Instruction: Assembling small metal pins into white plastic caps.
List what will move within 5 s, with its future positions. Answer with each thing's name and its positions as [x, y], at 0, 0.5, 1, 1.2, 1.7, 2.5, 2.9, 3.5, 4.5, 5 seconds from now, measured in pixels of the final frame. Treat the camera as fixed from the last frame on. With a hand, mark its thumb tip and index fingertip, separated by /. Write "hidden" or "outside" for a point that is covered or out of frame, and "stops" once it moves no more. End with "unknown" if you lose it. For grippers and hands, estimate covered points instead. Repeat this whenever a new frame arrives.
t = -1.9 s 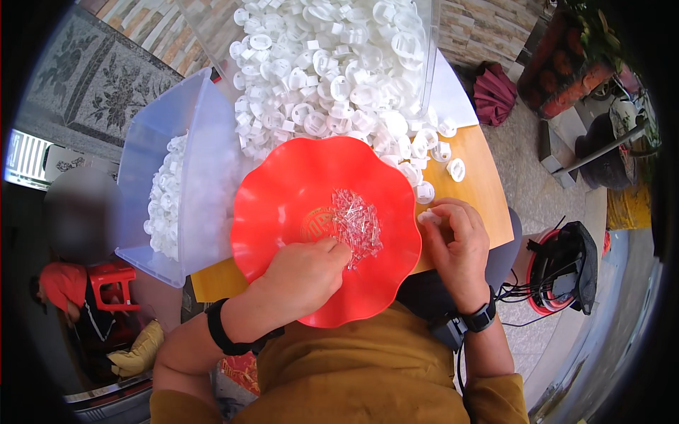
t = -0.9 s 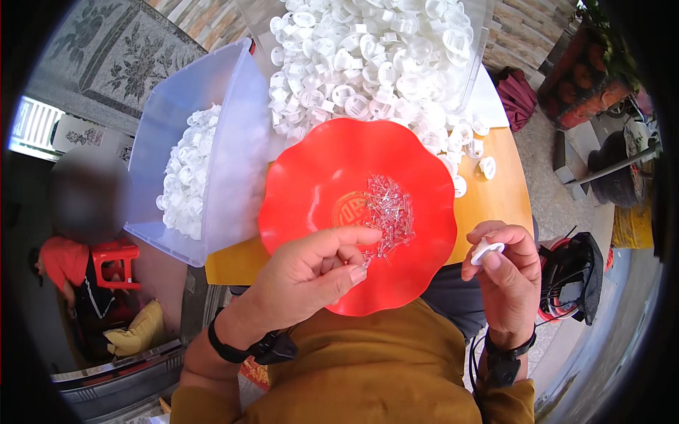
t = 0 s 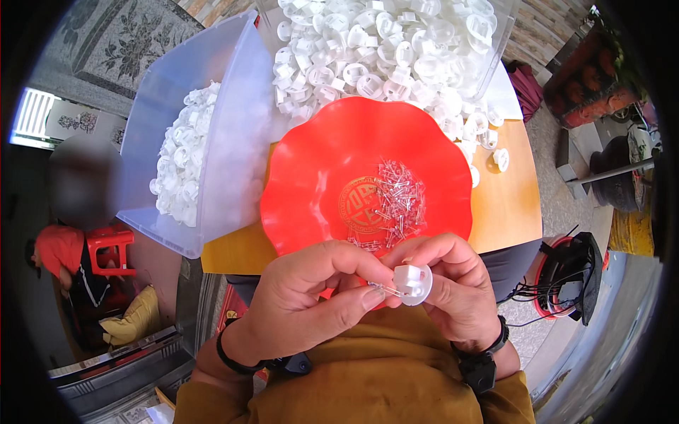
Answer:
clear-tipped two-legged metal pin: [386, 288] [390, 290] [391, 301] [390, 310] [400, 308] [406, 300] hidden hidden [408, 290] [395, 295]
left hand: [375, 292]/[388, 274] [369, 295]/[381, 280] [378, 309]/[379, 296] [384, 317]/[384, 303] [388, 316]/[393, 298] [382, 307]/[391, 292] [383, 303]/[397, 294] [383, 303]/[397, 294] [380, 304]/[398, 292] [377, 309]/[382, 290]
right hand: [421, 284]/[413, 260] [411, 300]/[402, 242] [431, 303]/[409, 248] unknown

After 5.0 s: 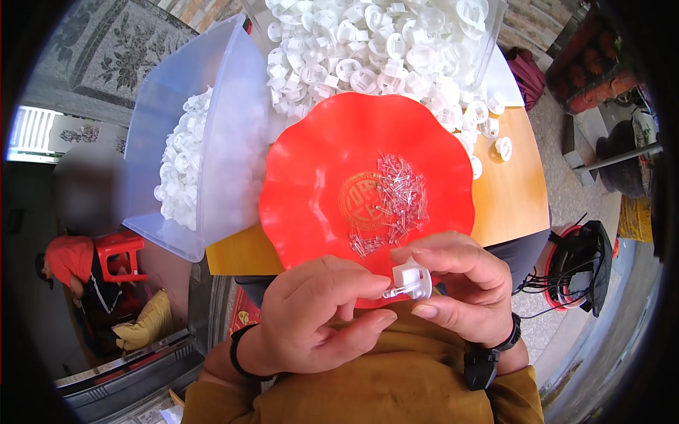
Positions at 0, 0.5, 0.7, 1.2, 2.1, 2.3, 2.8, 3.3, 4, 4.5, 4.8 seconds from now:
white plastic cap: [412, 280] [400, 282] [398, 284] [402, 274] [394, 275] [399, 268] [406, 258] [427, 261] [434, 276] [435, 283] [437, 290]
clear-tipped two-legged metal pin: [394, 291] [385, 289] [384, 288] [382, 280] [379, 289] [395, 286] [418, 278] [440, 270] hidden hidden hidden
left hand: [376, 306]/[379, 288] [371, 293]/[372, 289] [373, 295]/[373, 288] [377, 292]/[376, 283] [372, 295]/[376, 293] [362, 290]/[365, 270] [389, 278]/[384, 266] [401, 278]/[402, 275] [403, 294]/[413, 281] [406, 298]/[414, 287] [414, 308]/[420, 297]
right hand: [415, 315]/[414, 259] [404, 316]/[400, 264] [402, 316]/[398, 265] [403, 308]/[403, 248] [407, 297]/[393, 255] [420, 274]/[393, 244] [425, 236]/[388, 234] [467, 189]/[419, 247] [474, 184]/[438, 265] [484, 177]/[452, 264] [494, 181]/[460, 272]

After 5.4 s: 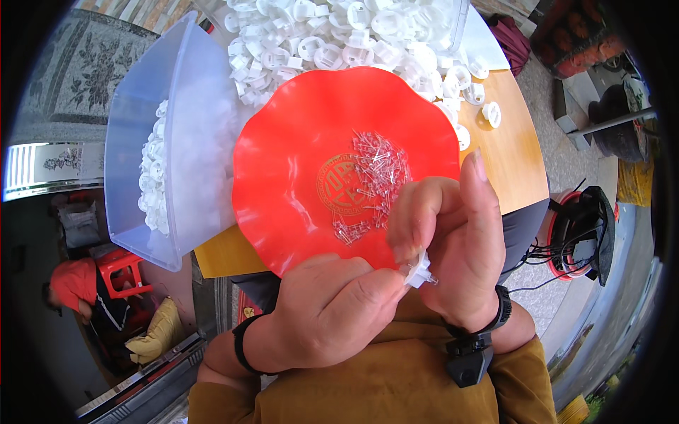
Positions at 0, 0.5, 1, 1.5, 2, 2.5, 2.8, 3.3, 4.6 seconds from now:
white plastic cap: [418, 271] [407, 267] [169, 246] [165, 247] [190, 255] [196, 252] hidden hidden hidden
clear-tipped two-legged metal pin: [432, 281] [422, 281] [165, 256] [162, 256] [205, 262] hidden hidden hidden hidden
left hand: [389, 282]/[396, 281] [383, 282]/[383, 278] [153, 264]/[163, 254] [155, 272]/[157, 259] [191, 275]/[172, 269] [198, 275]/[182, 269] [217, 287]/[183, 273] [314, 296]/[309, 277] [310, 324]/[298, 319]
right hand: [478, 152]/[434, 243] [476, 151]/[424, 237] [576, 152]/[537, 184] [532, 142]/[514, 161] [511, 142]/[505, 160] [513, 143]/[505, 160] [514, 144]/[505, 162] [500, 144]/[497, 165] [491, 134]/[492, 144]

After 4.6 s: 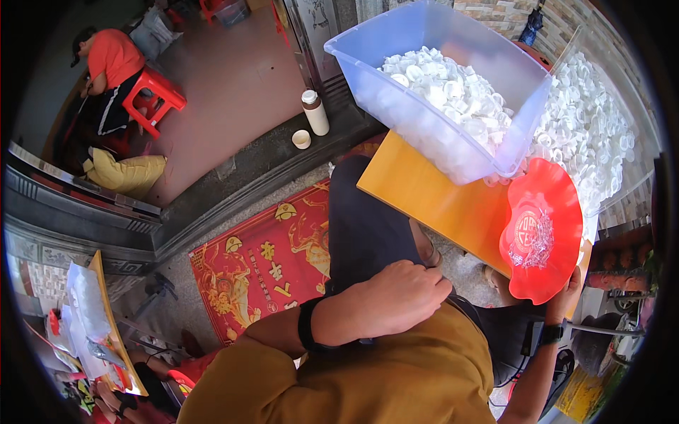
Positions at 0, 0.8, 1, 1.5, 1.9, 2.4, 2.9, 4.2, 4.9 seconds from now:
left hand: [430, 302]/[427, 291] [412, 332]/[410, 321] [413, 335]/[409, 326] [427, 335]/[426, 327] [418, 332]/[419, 320] [415, 329]/[418, 314] [419, 321]/[421, 308] [428, 285]/[428, 274] [445, 287]/[450, 276]
right hand: [568, 265]/[562, 271] [573, 256]/[565, 259] [574, 254]/[566, 254] [573, 256]/[563, 264] [571, 257]/[562, 268] [571, 258]/[562, 268] [570, 259]/[561, 268] [567, 269]/[559, 278] [566, 265]/[559, 273]

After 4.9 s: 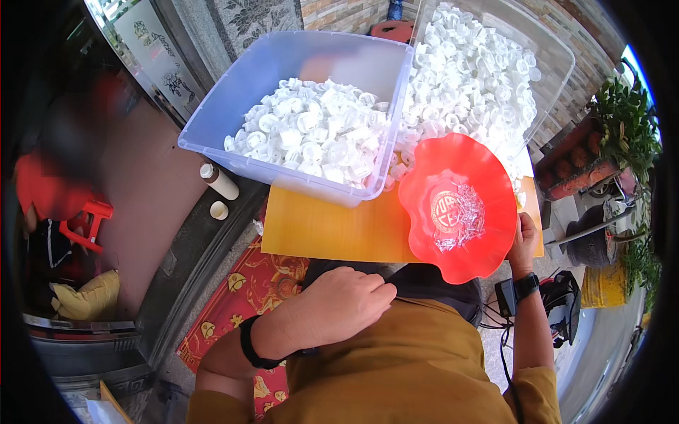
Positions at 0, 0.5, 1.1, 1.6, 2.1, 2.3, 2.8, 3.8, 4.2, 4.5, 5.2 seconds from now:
white plastic cap: [522, 199] [522, 199] [518, 202] [521, 208] [531, 215] [508, 218] hidden hidden [486, 215] [490, 209] [500, 222]
clear-tipped two-legged metal pin: hidden hidden hidden [444, 211] [481, 230] [476, 228] [472, 210] [471, 218] [475, 211] [476, 216] [498, 217]
left hand: [381, 310]/[380, 298] [412, 297]/[418, 284] [457, 240]/[457, 235] [443, 240]/[446, 237] [477, 236]/[476, 233] [471, 236]/[470, 229] [470, 223]/[470, 215] [466, 208]/[464, 209] [468, 202]/[462, 206] [467, 215]/[467, 209] [494, 227]/[495, 212]
right hand: [513, 213]/[510, 223] [518, 214]/[514, 223] [516, 211]/[520, 201] [520, 217]/[520, 213] [537, 223]/[525, 208] [515, 228]/[494, 205] [486, 229]/[470, 226] [478, 231]/[472, 229] [495, 218]/[461, 207] [501, 206]/[468, 199] [511, 197]/[470, 233]

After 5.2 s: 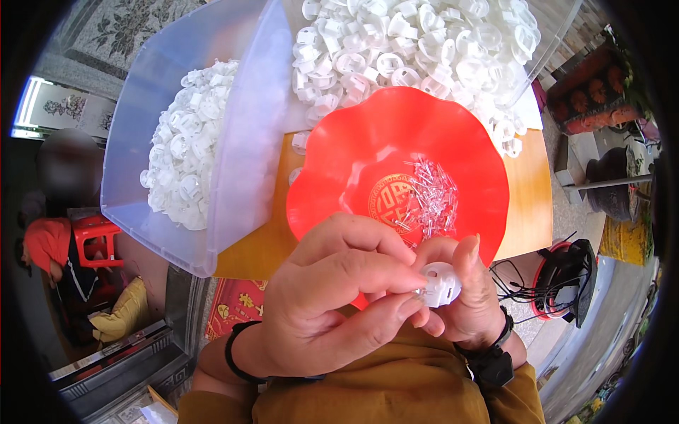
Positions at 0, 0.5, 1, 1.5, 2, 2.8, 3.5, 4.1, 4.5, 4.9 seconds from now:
white plastic cap: [438, 284] [441, 285] [439, 284] [439, 284] [438, 286] [428, 291] [428, 289] [423, 282] [423, 277] [418, 276]
clear-tipped two-legged metal pin: [422, 291] [427, 290] [428, 290] hidden hidden [420, 310] [428, 311] [426, 303] [425, 298] [423, 294]
left hand: [408, 310]/[416, 284] [414, 302]/[422, 278] [412, 298]/[422, 279] [415, 294]/[424, 279] [409, 293]/[421, 287] [383, 318]/[411, 322] [395, 323]/[418, 326] [400, 312]/[421, 303] [412, 309]/[414, 269] [411, 306]/[411, 261]
right hand: [478, 226]/[396, 278] [464, 219]/[399, 284] [457, 219]/[400, 284] [455, 222]/[401, 284] [453, 226]/[401, 285] [441, 281]/[403, 275] [462, 275]/[400, 266] [444, 273]/[396, 261] [448, 261]/[423, 247] [444, 252]/[415, 248]

